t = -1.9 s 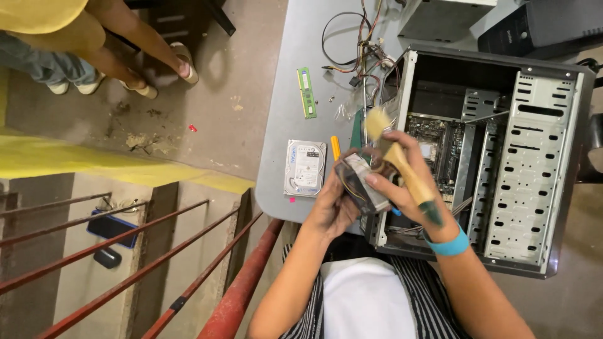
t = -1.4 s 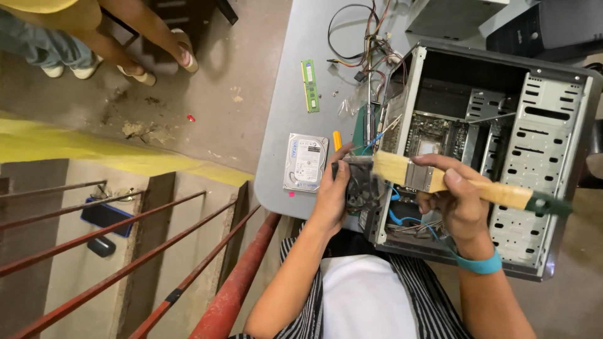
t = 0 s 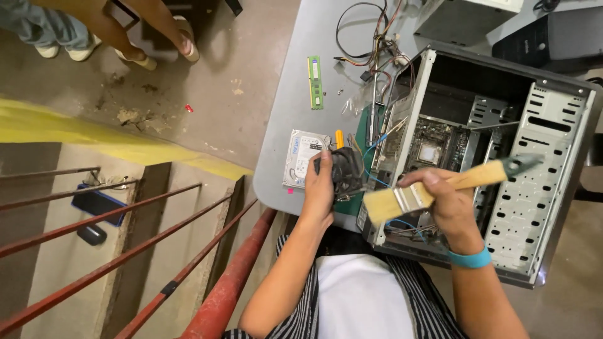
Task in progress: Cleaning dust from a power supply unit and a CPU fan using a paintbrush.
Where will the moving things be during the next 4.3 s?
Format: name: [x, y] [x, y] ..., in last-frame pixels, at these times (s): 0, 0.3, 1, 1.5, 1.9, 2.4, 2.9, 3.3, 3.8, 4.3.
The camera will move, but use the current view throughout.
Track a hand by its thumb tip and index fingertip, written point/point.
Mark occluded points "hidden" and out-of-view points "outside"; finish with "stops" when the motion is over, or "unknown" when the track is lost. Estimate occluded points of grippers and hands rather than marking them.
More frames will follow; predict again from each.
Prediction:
black CPU fan with heatsink: [345, 171] [352, 177] [344, 167] [349, 159] [350, 161] [345, 162] [346, 163] stops
wooden paintbrush with green tip: [449, 185] [455, 166] [465, 181] [448, 180] [446, 180] [444, 184] [443, 182] [437, 175] [396, 188] [394, 191]
left hand: [328, 149]/[333, 152] [337, 151]/[340, 153] [324, 149]/[329, 155] [336, 153]/[329, 164] [337, 154]/[328, 164] [334, 154]/[328, 165] [332, 154]/[328, 168] stops
right hand: [418, 171]/[398, 178] [434, 148]/[412, 148] [448, 169]/[425, 166] [428, 166]/[416, 152] [416, 170]/[400, 165] [420, 171]/[399, 170] [412, 165]/[397, 164] [410, 157]/[393, 156] [367, 186]/[397, 174] [371, 179]/[392, 172]

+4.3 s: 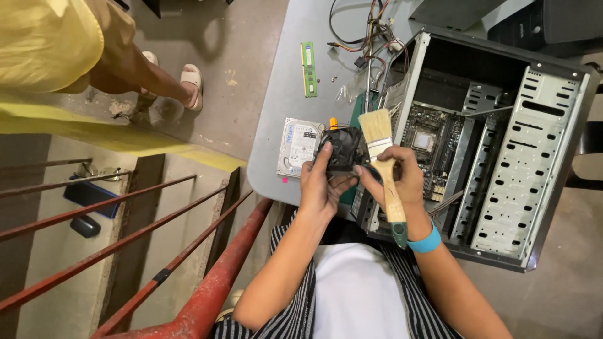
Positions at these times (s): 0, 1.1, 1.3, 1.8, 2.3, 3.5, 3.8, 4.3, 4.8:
black CPU fan with heatsink: [343, 151] [371, 179] [351, 183] [341, 166] [338, 173] [326, 156] [325, 152] [324, 148] [317, 149]
wooden paintbrush with green tip: [387, 177] [419, 154] [399, 159] [422, 187] [404, 193] [390, 189] [390, 187] [398, 189] [405, 192]
left hand: [329, 141]/[324, 158] [313, 153]/[321, 169] [347, 158]/[356, 159] [329, 142]/[344, 157] [330, 148]/[344, 159] [304, 145]/[331, 159] [306, 145]/[331, 157] [309, 138]/[322, 152] [305, 138]/[300, 154]
right hand: [364, 165]/[385, 158] [378, 202]/[388, 136] [369, 181]/[374, 129] [373, 172]/[365, 161] [367, 174]/[354, 161] [362, 171]/[363, 152] [367, 168]/[366, 152] [379, 168]/[384, 154] [377, 165]/[383, 154]

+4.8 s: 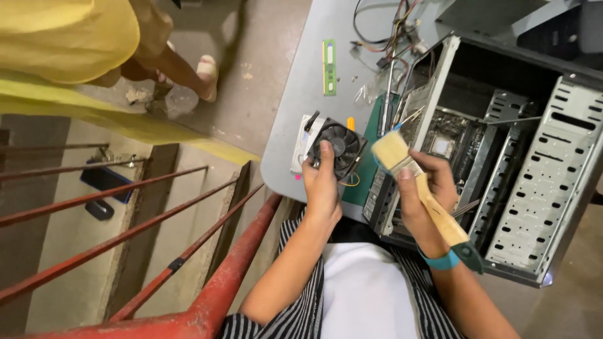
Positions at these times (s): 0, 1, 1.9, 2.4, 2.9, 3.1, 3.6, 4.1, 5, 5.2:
black CPU fan with heatsink: [337, 148] [347, 172] [348, 174] [353, 159] [346, 161] [352, 162] [354, 169] [355, 172] [376, 186] [379, 180]
wooden paintbrush with green tip: [426, 198] [470, 194] [475, 175] [436, 199] [440, 195] [422, 188] [414, 199] [432, 190] [488, 204] [488, 233]
left hand: [327, 136]/[318, 152] [334, 158]/[349, 157] [340, 162]/[343, 152] [344, 152]/[333, 147] [347, 152]/[331, 147] [347, 154]/[329, 148] [354, 152]/[334, 148] [355, 153]/[339, 150] [366, 172]/[341, 168] [370, 173]/[342, 167]
right hand: [399, 168]/[406, 158] [416, 176]/[408, 168] [426, 161]/[421, 148] [386, 185]/[379, 171] [390, 176]/[383, 162] [389, 169]/[384, 157] [378, 179]/[370, 168] [384, 169]/[378, 158] [435, 179]/[433, 161] [425, 227]/[414, 217]

